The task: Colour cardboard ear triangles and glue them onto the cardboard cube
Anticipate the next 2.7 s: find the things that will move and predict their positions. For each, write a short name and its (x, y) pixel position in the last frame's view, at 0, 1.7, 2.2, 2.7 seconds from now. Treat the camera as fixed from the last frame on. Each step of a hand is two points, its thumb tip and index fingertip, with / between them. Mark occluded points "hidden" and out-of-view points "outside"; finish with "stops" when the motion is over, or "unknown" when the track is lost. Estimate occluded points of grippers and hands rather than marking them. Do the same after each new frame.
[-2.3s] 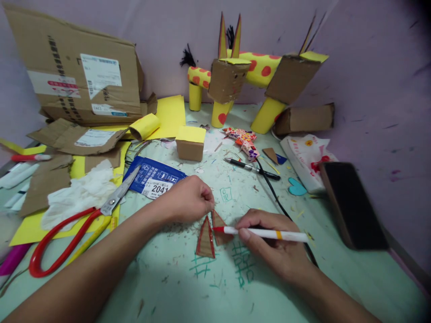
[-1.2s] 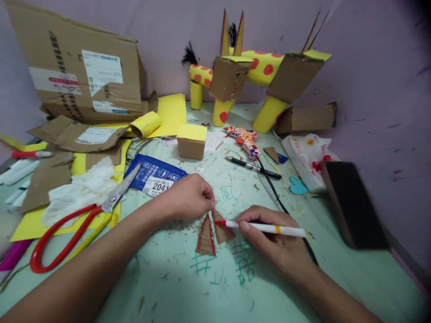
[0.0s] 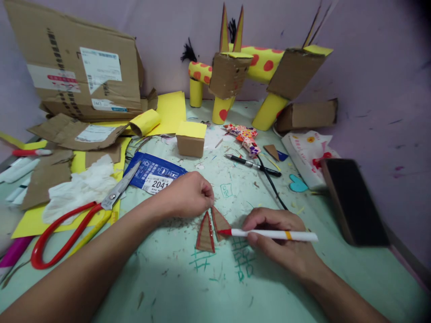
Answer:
white marker with red tip: (268, 234) (270, 241) (255, 239) (248, 234)
right hand: (247, 233)/(244, 239) (242, 231)/(239, 236) (234, 232)/(227, 232) (226, 229)/(220, 226)

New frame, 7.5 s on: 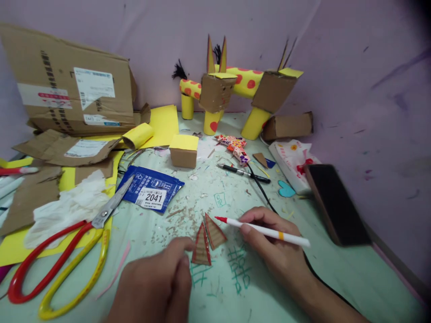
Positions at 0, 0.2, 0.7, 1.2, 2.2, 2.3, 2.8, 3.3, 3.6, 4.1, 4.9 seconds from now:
white marker with red tip: (263, 231) (258, 221) (256, 224) (252, 225) (264, 226) (262, 224) (258, 229) (266, 224) (265, 229) (265, 232) (270, 232)
left hand: (181, 252)/(194, 247) (191, 213)/(191, 218) (203, 213)/(203, 220) (205, 214)/(206, 221) (204, 214)/(207, 223) (203, 215)/(206, 223) (204, 216)/(207, 224) (196, 254)/(207, 227) (205, 269)/(215, 224) (205, 266)/(215, 225) (205, 269)/(215, 218)
right hand: (242, 225)/(240, 229) (239, 219)/(237, 220) (236, 221)/(235, 223) (234, 223)/(230, 224) (242, 221)/(239, 221) (242, 220)/(239, 222) (238, 225)/(236, 232) (245, 219)/(244, 224) (245, 224)/(242, 229) (244, 226)/(244, 236) (252, 230)/(252, 240)

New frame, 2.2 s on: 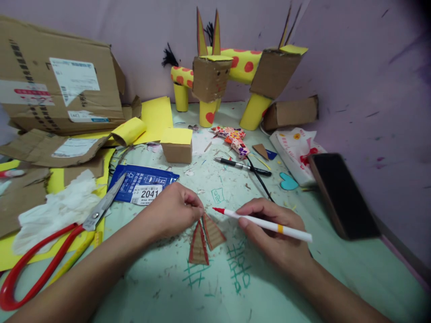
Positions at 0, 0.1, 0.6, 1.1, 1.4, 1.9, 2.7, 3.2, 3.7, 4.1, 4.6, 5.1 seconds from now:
white marker with red tip: (263, 223) (261, 222) (256, 228) (265, 221) (264, 227) (264, 230) (269, 231) (270, 232) (272, 236) (277, 234) (286, 201) (262, 213)
plain brown cardboard triangle: (213, 233) (213, 233) (213, 233) (213, 233) (213, 233) (213, 233) (213, 233) (213, 233) (213, 233) (213, 233) (220, 221) (210, 216)
left hand: (199, 213)/(203, 222) (199, 214)/(202, 222) (199, 214)/(203, 222) (192, 254)/(204, 225) (201, 270)/(211, 222) (202, 267)/(212, 223) (201, 271)/(211, 216) (201, 269)/(211, 216) (200, 267)/(211, 215) (202, 259)/(213, 214) (208, 243)/(216, 223) (205, 212)/(193, 225)
right hand: (239, 219)/(236, 219) (239, 218)/(236, 220) (235, 224)/(233, 231) (243, 216)/(242, 221) (242, 222)/(239, 228) (242, 225)/(242, 235) (250, 228)/(250, 238) (251, 227)/(249, 236) (251, 233)/(253, 245) (255, 229)/(258, 242) (271, 187)/(258, 188) (233, 233)/(236, 203)

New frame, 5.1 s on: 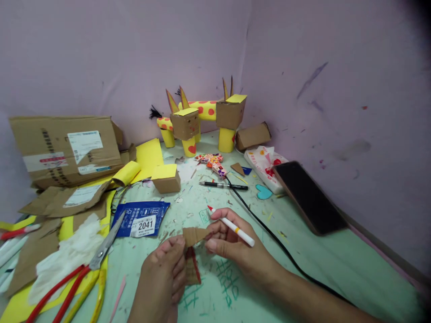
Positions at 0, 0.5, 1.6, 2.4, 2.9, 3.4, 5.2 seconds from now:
white marker with red tip: (231, 225) (239, 221) (231, 233) (239, 218) (238, 226) (238, 224) (243, 220)
plain brown cardboard triangle: (195, 236) (210, 247) (208, 235) (213, 220) stops
small white marker cap: hidden hidden hidden hidden hidden (152, 256) (166, 247)
left hand: (189, 233)/(183, 247) (210, 261)/(207, 269) (202, 270)/(207, 249) (152, 236)/(159, 256) (160, 242)/(163, 249) (129, 241)/(138, 238) (169, 248)/(175, 254)
right hand: (208, 245)/(214, 220) (216, 236)/(224, 218) (207, 241)/(218, 233) (242, 229)/(222, 217) (249, 237)/(219, 220) (248, 234)/(219, 217) (220, 226)/(221, 231)

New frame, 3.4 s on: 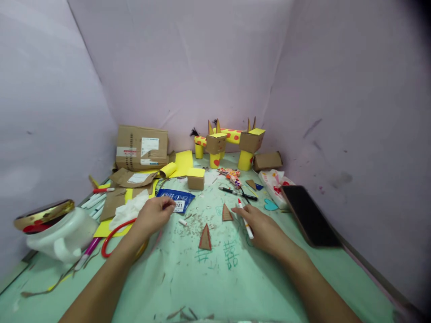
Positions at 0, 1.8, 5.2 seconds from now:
white marker with red tip: (245, 220) (249, 204) (284, 158)
small white marker cap: (182, 222) (195, 215) (283, 144)
blue and brown cardboard scraps: (255, 185) (255, 185) (274, 174)
left hand: (173, 205)/(175, 208) (197, 216)/(198, 222) unknown
right hand: (252, 228)/(231, 212) (234, 205)/(233, 210) (286, 174)/(277, 168)

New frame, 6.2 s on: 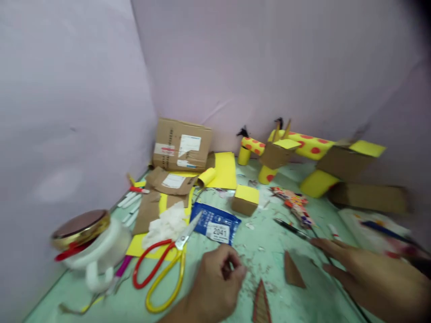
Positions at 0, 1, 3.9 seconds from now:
left hand: (243, 268)/(241, 275) (224, 238)/(226, 248) (203, 228)/(232, 231)

